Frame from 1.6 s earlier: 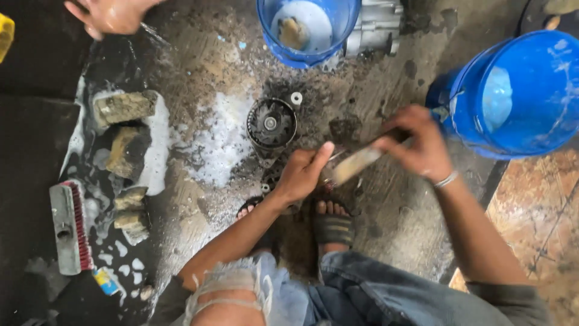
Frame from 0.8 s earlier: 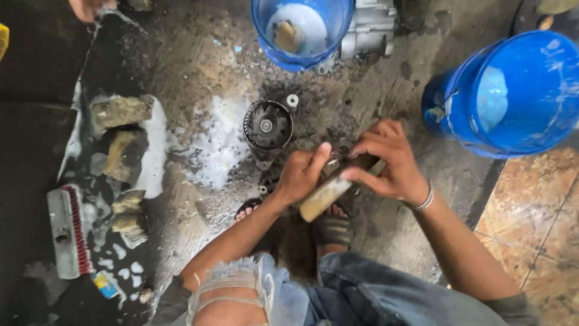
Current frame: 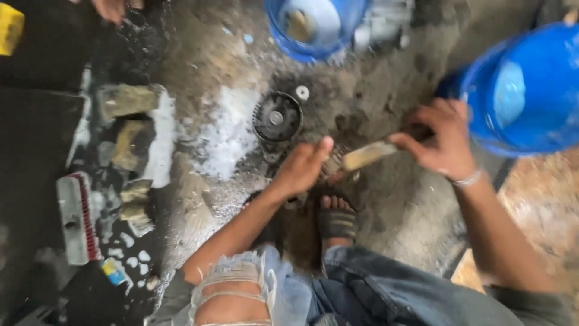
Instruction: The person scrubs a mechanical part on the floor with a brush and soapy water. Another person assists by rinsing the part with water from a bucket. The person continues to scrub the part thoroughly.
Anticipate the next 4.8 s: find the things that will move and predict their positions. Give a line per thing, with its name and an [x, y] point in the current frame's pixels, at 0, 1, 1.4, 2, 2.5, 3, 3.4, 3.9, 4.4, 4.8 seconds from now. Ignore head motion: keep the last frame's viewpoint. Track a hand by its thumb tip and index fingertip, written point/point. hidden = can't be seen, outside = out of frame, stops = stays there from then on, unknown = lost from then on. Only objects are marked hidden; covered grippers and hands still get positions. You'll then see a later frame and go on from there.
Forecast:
wooden-handled scrub brush: [383, 149] [341, 179] [351, 167] [352, 170] [351, 173] [377, 150] [343, 180] [393, 142] [391, 141] [353, 180]
left hand: [327, 141]/[327, 167] [315, 146]/[345, 166] [312, 144]/[329, 165] [316, 145]/[335, 159] [299, 132]/[323, 165] [293, 132]/[308, 164] [303, 133]/[322, 162] [306, 133]/[326, 149] [344, 193]/[351, 157] [350, 197]/[352, 183]
right hand: [391, 141]/[406, 130] [345, 166]/[355, 151] [362, 153]/[370, 145] [359, 156]/[370, 144] [365, 163]/[377, 150] [385, 144]/[395, 135] [358, 169]/[367, 151] [403, 131]/[417, 131] [397, 132]/[411, 122] [353, 163]/[371, 148]

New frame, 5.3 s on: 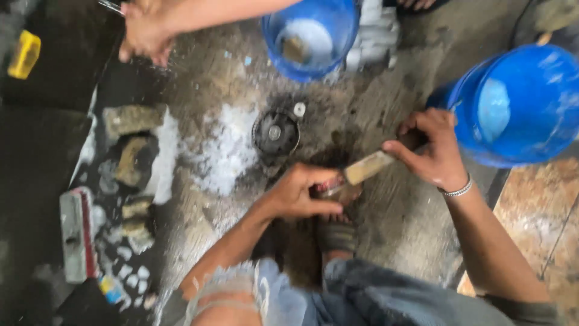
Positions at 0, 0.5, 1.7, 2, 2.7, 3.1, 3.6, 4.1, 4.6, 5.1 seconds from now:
wooden-handled scrub brush: [381, 159] [369, 170] [380, 156] [392, 157] [351, 183] [343, 198] [362, 179] [382, 171] [343, 194] [374, 164]
left hand: [343, 213]/[335, 195] [340, 209]/[340, 186] [339, 192]/[332, 173] [339, 199]/[329, 174] [343, 202]/[331, 176] [348, 195]/[336, 174] [341, 200]/[325, 182] [339, 210]/[322, 183] [340, 200]/[324, 179] [338, 200]/[328, 173]
right hand: [383, 151]/[399, 137] [371, 154]/[382, 144] [382, 143]/[391, 141] [394, 147]/[405, 139] [358, 167]/[368, 155] [346, 182]/[355, 167] [371, 162]/[382, 152] [384, 158]/[393, 150] [344, 184]/[358, 166] [379, 154]/[391, 142]

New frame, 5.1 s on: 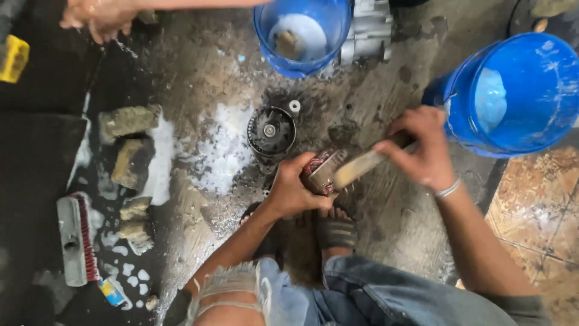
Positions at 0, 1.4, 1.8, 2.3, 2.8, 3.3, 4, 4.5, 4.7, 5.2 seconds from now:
wooden-handled scrub brush: [370, 161] [343, 186] [373, 152] [331, 182] [336, 176] [354, 163] [353, 156] [337, 200] [373, 164] [350, 185]
round stator with copper windings: [325, 173] [326, 183] [328, 185] [326, 183] [322, 182] [318, 189] [329, 182] [321, 181] [318, 181] [317, 181]
left hand: [335, 198]/[325, 171] [338, 216]/[330, 190] [330, 210]/[319, 193] [328, 209]/[316, 188] [330, 208]/[315, 187] [324, 211]/[311, 188] [336, 201]/[339, 179] [340, 207]/[324, 184] [329, 209]/[310, 186] [331, 214]/[306, 190]
right hand: [375, 151]/[387, 138] [342, 170]/[354, 154] [375, 138]/[388, 144] [333, 168]/[344, 156] [339, 157]/[344, 151] [358, 150]/[366, 150] [353, 149]/[334, 151] [355, 163]/[359, 162] [391, 138]/[397, 144] [363, 152]/[369, 156]

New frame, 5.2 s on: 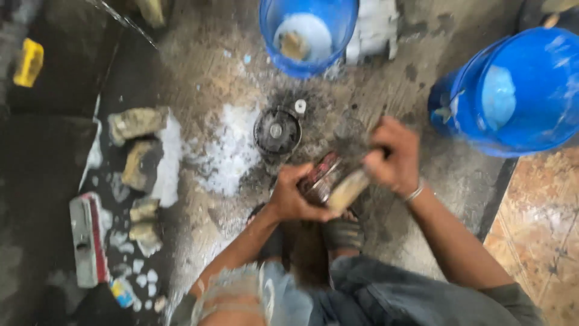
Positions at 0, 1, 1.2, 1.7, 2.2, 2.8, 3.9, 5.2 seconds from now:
wooden-handled scrub brush: [356, 184] [374, 160] [352, 182] [337, 209] [375, 164] [375, 165] [357, 167] [355, 178]
left hand: [338, 212]/[313, 189] [336, 209]/[312, 189] [339, 210]/[315, 187] [337, 206]/[314, 189] [332, 207]/[310, 188] [336, 212]/[313, 192] [340, 218]/[310, 198] [345, 204]/[332, 179]
right hand: [369, 150]/[375, 155] [391, 134]/[398, 139] [370, 150]/[374, 154] [354, 168]/[355, 171] [395, 138]/[398, 144] [397, 140]/[397, 146] [372, 138]/[377, 144] [368, 145]/[369, 142]

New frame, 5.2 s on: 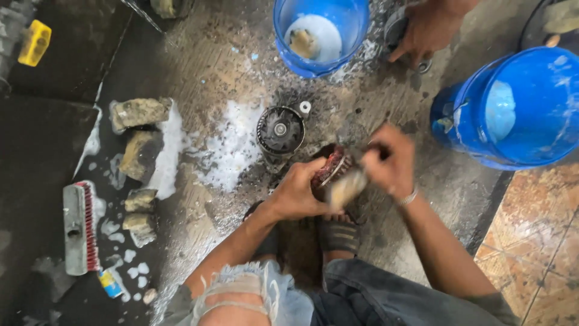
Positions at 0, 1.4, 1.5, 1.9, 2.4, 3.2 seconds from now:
wooden-handled scrub brush: [355, 181] [332, 189] [344, 175] [380, 144] [338, 185] [328, 201]
left hand: [344, 206]/[332, 179] [342, 202]/[338, 187] [341, 200]/[334, 179] [342, 205]/[337, 191] [347, 202]/[336, 191] [344, 206]/[328, 198]
right hand: [369, 149]/[370, 146] [355, 155]/[358, 158] [369, 141]/[372, 142] [408, 122]/[411, 125] [364, 152]/[366, 157] [351, 165]/[351, 167]

